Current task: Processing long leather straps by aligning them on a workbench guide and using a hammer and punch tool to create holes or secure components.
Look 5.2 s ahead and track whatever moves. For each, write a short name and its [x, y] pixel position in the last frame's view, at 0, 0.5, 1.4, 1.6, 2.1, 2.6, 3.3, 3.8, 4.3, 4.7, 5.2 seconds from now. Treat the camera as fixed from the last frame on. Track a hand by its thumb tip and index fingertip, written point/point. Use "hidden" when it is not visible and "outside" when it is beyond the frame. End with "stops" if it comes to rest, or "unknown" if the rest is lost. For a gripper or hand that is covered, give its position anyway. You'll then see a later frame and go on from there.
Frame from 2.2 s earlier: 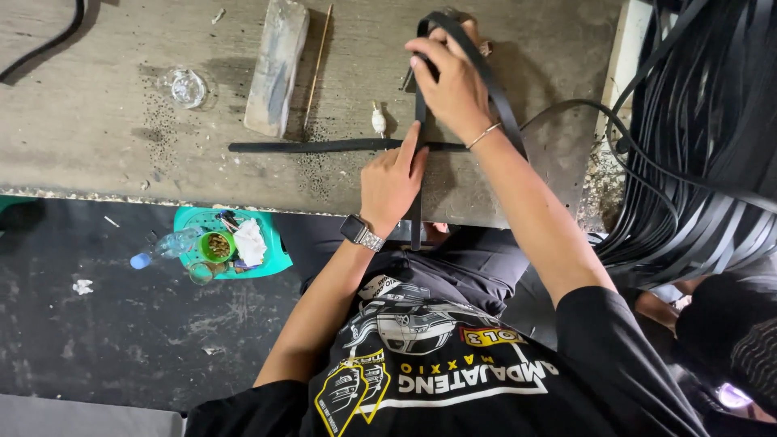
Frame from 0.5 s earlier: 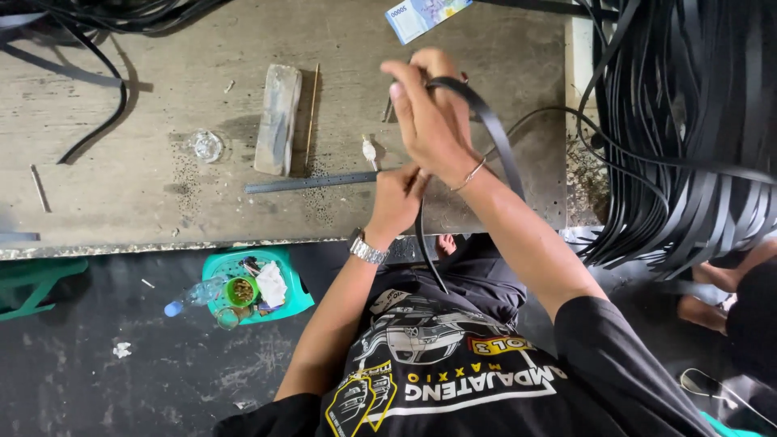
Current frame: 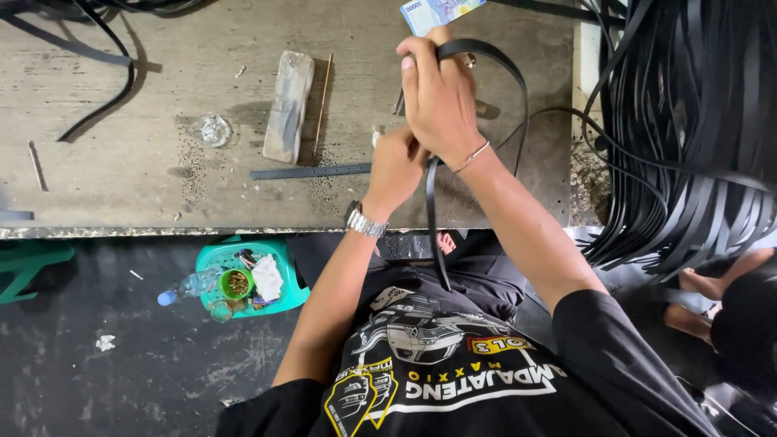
long black leather strap: [455, 46] [447, 52] [425, 83] [425, 88] [424, 92] [431, 113] [428, 155] [424, 175] [418, 180] stops
metal hole punch with white wrapping: [376, 137] [376, 137] [376, 137] [376, 137] [376, 137] [376, 137] [376, 137] [376, 137] [374, 133] [374, 137] [393, 161]
left hand: [433, 139]/[428, 152] [423, 89]/[426, 94] [419, 121]/[433, 138] [422, 120]/[433, 133] [425, 107]/[436, 123] [417, 130]/[425, 157] [418, 120]/[415, 113] [378, 161]/[377, 160] [380, 138]/[364, 141] [380, 145]/[381, 139] [402, 167]/[401, 153]
right hand: [412, 60]/[406, 56] [399, 59]/[400, 22] unknown

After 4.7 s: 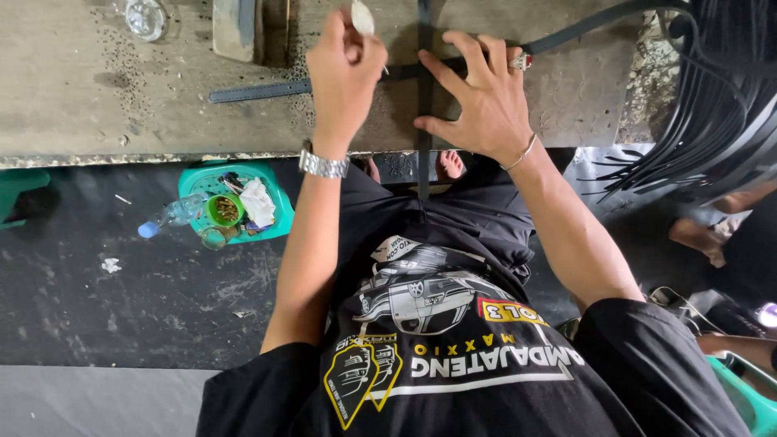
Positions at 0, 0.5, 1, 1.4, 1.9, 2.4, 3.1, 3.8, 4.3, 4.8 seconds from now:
metal hole punch with white wrapping: [363, 21] [391, 58] [384, 55] [343, 42] [366, 48] [375, 49] [380, 51] [374, 50] [404, 58] [410, 62]
left hand: [373, 34]/[373, 24] [403, 68]/[403, 45] [398, 67]/[390, 46] [359, 55]/[352, 28] [380, 57]/[371, 33] [392, 60]/[378, 40] [383, 62]/[381, 25] [387, 62]/[378, 34] [415, 70]/[413, 45] [415, 71]/[417, 51]

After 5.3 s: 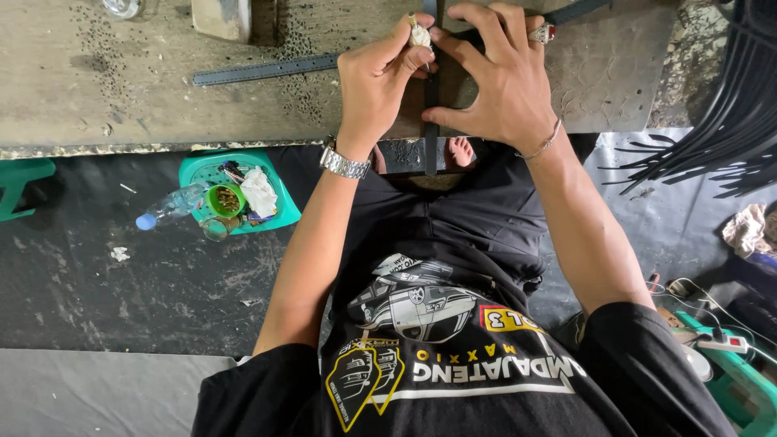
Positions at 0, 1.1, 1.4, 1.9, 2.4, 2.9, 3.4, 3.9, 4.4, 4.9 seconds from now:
long black leather strap: [431, 79] [432, 20] [432, 20] [432, 20] [432, 20] [430, 26] [429, 58] [430, 67] [430, 71] [428, 24]
metal hole punch with white wrapping: [420, 36] [443, 62] [444, 62] [442, 66] [441, 66] [436, 61] [398, 29] [409, 35] [414, 37] [432, 55]
claw hammer with wooden handle: hidden hidden outside [520, 98] outside outside outside outside outside [526, 36]
left hand: [428, 50]/[428, 23] [444, 73]/[453, 52] [445, 76]/[451, 52] [443, 78]/[450, 55] [442, 75]/[444, 47] [445, 70]/[447, 46] [406, 39]/[412, 21] [422, 46]/[421, 28] [424, 49]/[423, 26] [439, 64]/[441, 42]
right hand: [420, 115]/[439, 38] outside outside [517, 140]/[545, 113] [550, 12]/outside [434, 95]/[442, 58] [421, 116]/[435, 59] [425, 120]/[441, 61] [422, 119]/[442, 61] outside

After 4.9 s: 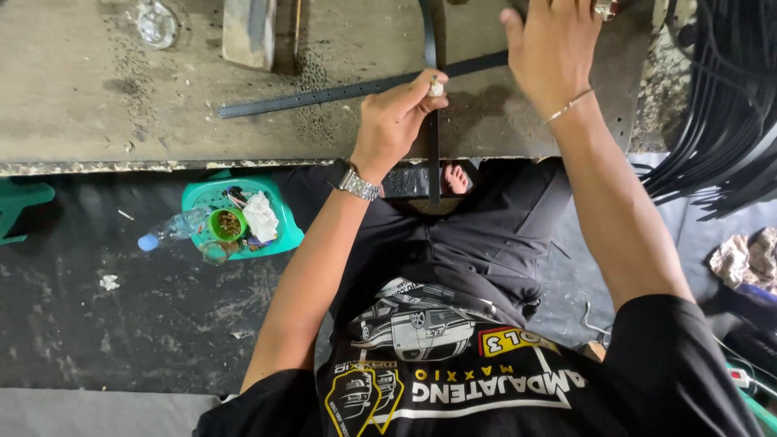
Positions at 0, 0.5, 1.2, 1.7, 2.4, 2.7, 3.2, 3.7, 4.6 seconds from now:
long black leather strap: [431, 58] [431, 58] [431, 58] [430, 75] [431, 79] [431, 80] [432, 65] stops
metal hole punch with white wrapping: [436, 87] [438, 93] [439, 93] [392, 64] [413, 70] [418, 73] [429, 82] [438, 92] [441, 97]
claw hammer with wooden handle: [519, 69] [487, 99] [537, 30] [550, 37] [550, 37] [550, 37] [550, 37] [541, 18] [532, 39]
left hand: [441, 95]/[444, 76] [441, 99]/[438, 75] [446, 101]/[448, 81] [401, 69]/[405, 58] [423, 79]/[423, 68] [428, 81]/[427, 68] [437, 88]/[436, 67] [442, 99]/[446, 79] [438, 106]/[446, 95]
right hand: [509, 13]/outside [490, 128]/[502, 104] [525, 32]/[556, 25] [422, 122]/[434, 81] [417, 143]/[438, 85] [418, 142]/[438, 84] [425, 139]/[441, 86] [522, 14]/[559, 30] [516, 47]/[549, 32]

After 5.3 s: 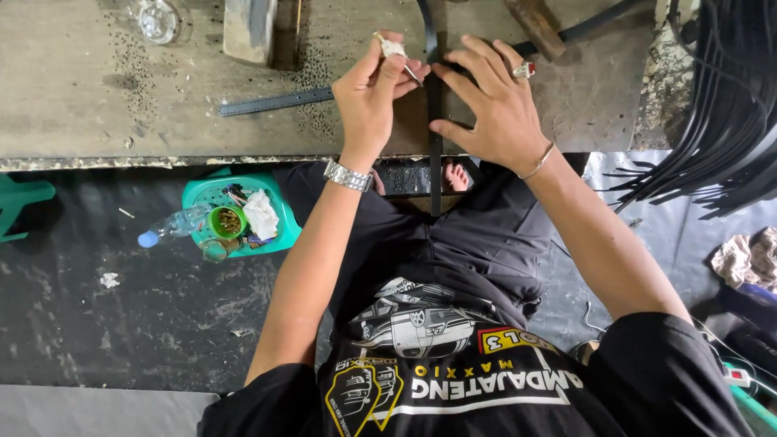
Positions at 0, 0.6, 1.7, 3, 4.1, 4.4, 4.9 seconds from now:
metal hole punch with white wrapping: [393, 50] [419, 70] [422, 68] [439, 89] [438, 101] [441, 95] [405, 63]
claw hammer with wooden handle: [537, 24] [537, 24] [537, 24] [537, 24] [496, 105] [567, 28] [589, 17]
left hand: [399, 58]/[405, 42] [428, 78]/[430, 68] [430, 78]/[431, 59] [436, 95]/[449, 81] [441, 106]/[446, 78] [442, 102]/[451, 86] [413, 73]/[420, 54]
right hand: [425, 123]/[440, 77] [423, 138]/[441, 83] [424, 138]/[442, 82] [477, 74]/[488, 41] [511, 137]/[536, 134] [546, 26]/outside [431, 116]/[435, 73]

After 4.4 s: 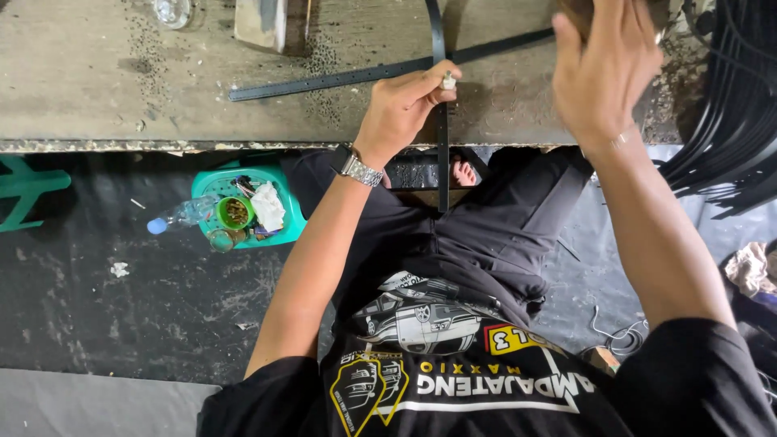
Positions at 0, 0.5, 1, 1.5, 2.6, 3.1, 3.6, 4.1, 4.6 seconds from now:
metal hole punch with white wrapping: [448, 83] [412, 48] [418, 50] [428, 54] [444, 74] [447, 77] [445, 76] [374, 30] [424, 56]
claw hammer with wooden handle: [575, 12] [598, 1] [598, 1] [598, 1] hidden [572, 75] outside [577, 5] [577, 5]
left hand: [449, 90]/[458, 73] [420, 58]/[427, 40] [425, 59]/[431, 47] [438, 62]/[438, 46] [448, 82]/[452, 64] [452, 84]/[456, 65] [447, 83]/[454, 65] [394, 45]/[401, 32] [432, 62]/[433, 51]
right hand: [555, 13]/outside [438, 105]/[442, 61] [436, 117]/[449, 78] [436, 118]/[449, 76] outside [542, 110]/[558, 84] [547, 3]/outside [435, 99]/[441, 56] [437, 113]/[445, 68]

